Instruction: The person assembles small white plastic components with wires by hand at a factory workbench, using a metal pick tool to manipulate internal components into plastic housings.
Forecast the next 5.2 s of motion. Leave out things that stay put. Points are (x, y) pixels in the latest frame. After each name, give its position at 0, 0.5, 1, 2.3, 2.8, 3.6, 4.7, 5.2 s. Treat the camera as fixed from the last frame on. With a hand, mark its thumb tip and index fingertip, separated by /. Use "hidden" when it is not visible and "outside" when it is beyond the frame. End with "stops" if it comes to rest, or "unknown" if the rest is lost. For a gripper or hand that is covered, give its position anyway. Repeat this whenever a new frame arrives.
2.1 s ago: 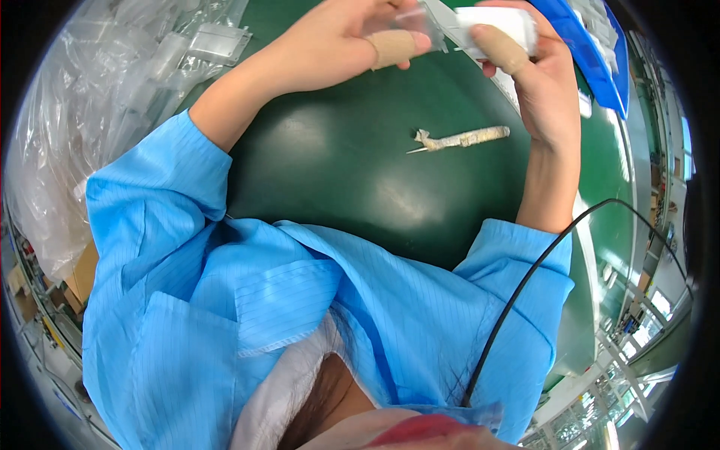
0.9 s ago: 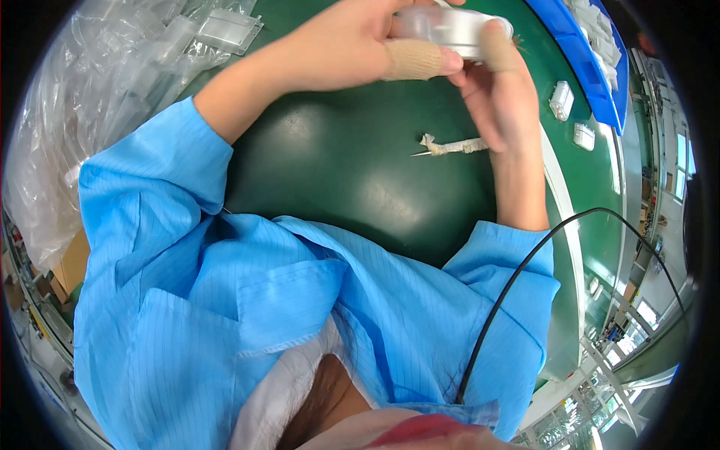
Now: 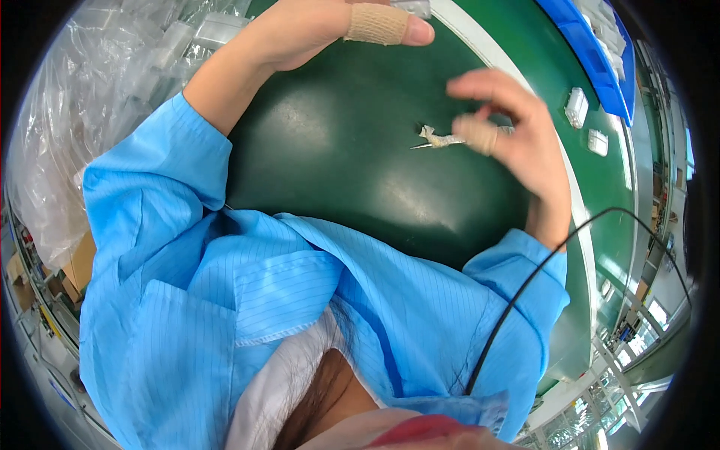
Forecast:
tape-wrapped metal pick tool: (448, 139) (448, 93) (461, 29) (452, 60) (439, 55) (433, 40) (410, 25) (413, 27)
clear plastic housing: (414, 8) (410, 12) (404, 4) (432, 20) (418, 17) (403, 3) outside outside
white plastic component with wires: (414, 9) (415, 12) (408, 3) (430, 18) (417, 14) outside outside outside
left hand: (419, 45)/outside (417, 57)/outside (414, 41)/outside (436, 55)/outside (425, 51)/outside (413, 42)/outside (394, 21)/outside (393, 18)/outside
right hand: (465, 112)/(457, 82) (453, 108)/(450, 92) (459, 48)/(455, 29) (477, 80)/(461, 54) (473, 86)/(446, 48) (444, 54)/(434, 34) (430, 38)/(415, 18) (441, 45)/(418, 20)

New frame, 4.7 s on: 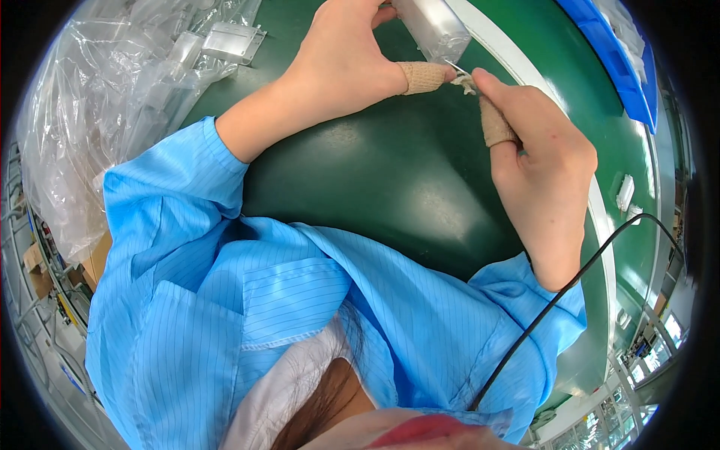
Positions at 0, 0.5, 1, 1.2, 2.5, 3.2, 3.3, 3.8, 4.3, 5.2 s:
tape-wrapped metal pick tool: (470, 84) (472, 85) (467, 76) (465, 72) (475, 160) stops
clear plastic housing: (433, 28) (438, 30) (433, 22) (428, 17) (434, 58) (438, 61) (445, 61) (437, 46) (458, 60) (452, 76)
white plastic component with wires: (433, 25) (438, 27) (436, 20) (430, 15) (439, 54) (441, 59) (448, 59) (441, 45) (465, 61) (454, 78)
left hand: (454, 82)/outside (451, 75)/outside (450, 74)/outside (444, 71)/outside (460, 81)/(469, 49) (462, 81)/(463, 56) (470, 87)/(474, 59) (450, 76)/(454, 37) (462, 101)/(475, 28) (440, 123)/(447, 35)
right hand: (492, 104)/(478, 78) (504, 113)/(481, 81) (503, 108)/(476, 68) (497, 102)/(476, 67) (480, 77)/(478, 45) (476, 78)/(474, 50) (481, 81)/(478, 53) (532, 38)/(501, 12) (506, 43)/(457, 32) (420, 107)/(464, 32)

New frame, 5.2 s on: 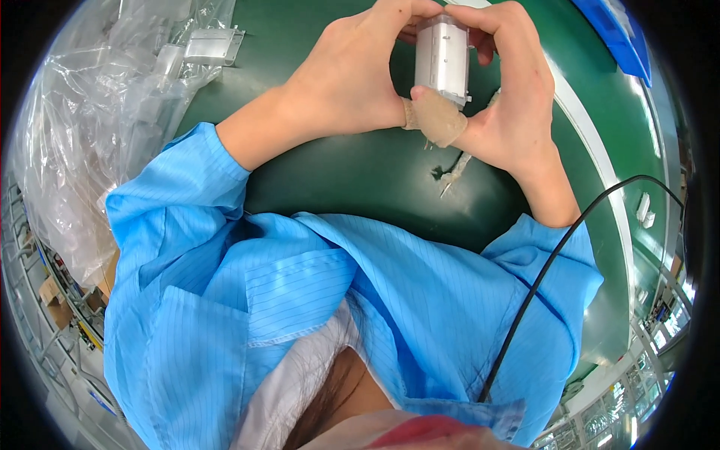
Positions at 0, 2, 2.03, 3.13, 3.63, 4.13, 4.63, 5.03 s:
clear plastic housing: (442, 58) (409, 21) (408, 22) (560, 1) stops
white plastic component with wires: (444, 61) (411, 23) (410, 22) (560, 1) stops
clear plastic housing: (214, 46) (214, 46) (214, 46) (214, 46) (222, 42) outside outside outside
left hand: (436, 112)/(430, 14) (437, 74)/outside (434, 74)/outside (458, 56)/outside (218, 53)/(225, 11) (436, 2)/outside outside outside
right hand: (411, 99)/(448, 7) (426, 62)/outside (425, 63)/outside unknown

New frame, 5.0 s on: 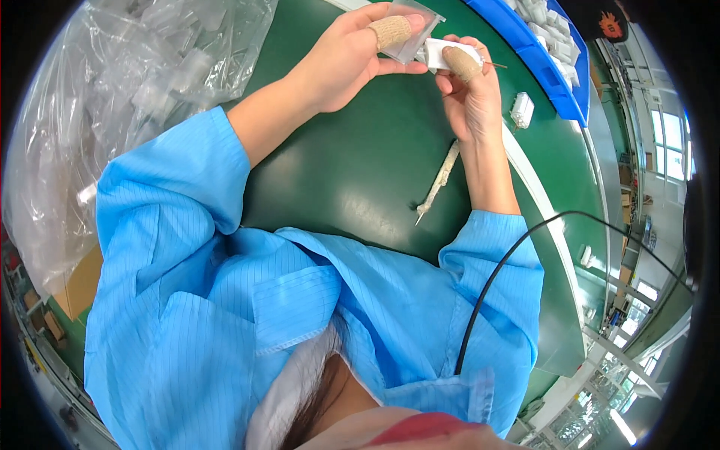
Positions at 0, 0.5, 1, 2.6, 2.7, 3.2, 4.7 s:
clear plastic housing: (409, 28) (382, 36) (392, 52) (387, 44) (390, 58) (399, 82) (402, 62)
white plastic component with wires: (452, 55) (471, 65) (453, 55) (480, 66) (474, 65) (452, 78) (446, 64)
left hand: (412, 20)/(424, 20) (401, 52)/(408, 33) (409, 68)/(411, 53) (407, 58)/(415, 38) (407, 76)/(410, 40) (411, 98)/(418, 71) (419, 78)/(429, 63)
right hand: (454, 52)/(460, 36) (459, 55)/(454, 49) (449, 61)/(448, 44) (464, 62)/(467, 48) (453, 63)/(459, 45) (446, 75)/(435, 66) (457, 58)/(453, 49)

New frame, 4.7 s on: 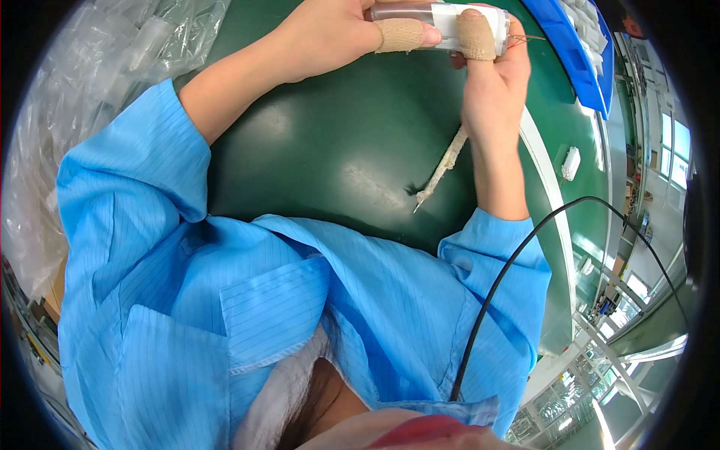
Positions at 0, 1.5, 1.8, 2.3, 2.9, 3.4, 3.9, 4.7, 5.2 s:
tape-wrapped metal pick tool: (446, 164) (416, 171) (486, 55) (450, 30) (448, 78) (447, 67) (414, 193) stops
clear plastic housing: (412, 18) (424, 20) (414, 14) (414, 15) (421, 35) (414, 19) (434, 61) (421, 51) (421, 55)
white plastic component with wires: (468, 26) (429, 22) (419, 14) (419, 16) (421, 33) (414, 17) (436, 60) (424, 48) (423, 52)
left hand: (434, 39)/(447, 23) (429, 65)/(445, 1) (414, 55)/(435, 1) (427, 64)/(441, 7) (417, 78)/(450, 12) (432, 65)/(447, 2) (382, 128)/(503, 38) (429, 75)/(435, 49) (425, 77)/(436, 53)
right hand: (484, 21)/(477, 11) (427, 172)/(431, 160) (479, 75)/(484, 50) (457, 51)/(456, 29) (484, 109)/(463, 75) (470, 95)/(458, 68) (460, 68)/(425, 37) (457, 66)/(462, 35) (454, 69)/(456, 40)

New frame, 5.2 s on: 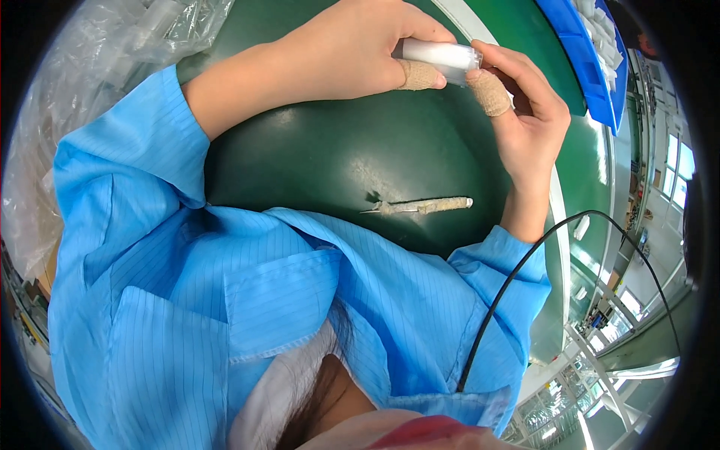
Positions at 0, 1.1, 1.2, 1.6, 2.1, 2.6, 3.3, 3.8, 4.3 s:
clear plastic housing: (439, 57) (450, 65) (453, 64) (447, 68) (454, 76) (449, 74) (449, 76) (443, 60) (442, 55)
white plastic component with wires: (441, 54) (451, 66) (454, 65) (449, 69) (456, 77) (452, 74) (451, 77) (445, 62) (444, 57)
left hand: (441, 82)/(455, 57) (411, 114)/(476, 26) (395, 109)/(438, 45) (414, 105)/(460, 21) (429, 129)/(478, 32) (431, 105)/(483, 32) (418, 102)/(469, 29) (423, 98)/(458, 29) (432, 91)/(466, 29)
right hand: (471, 75)/(477, 45) (416, 90)/(475, 19) (424, 99)/(478, 14) (395, 103)/(457, 18) (398, 124)/(461, 8) (417, 124)/(468, 32) (412, 103)/(473, 33) (441, 100)/(468, 26) (435, 88)/(465, 25)

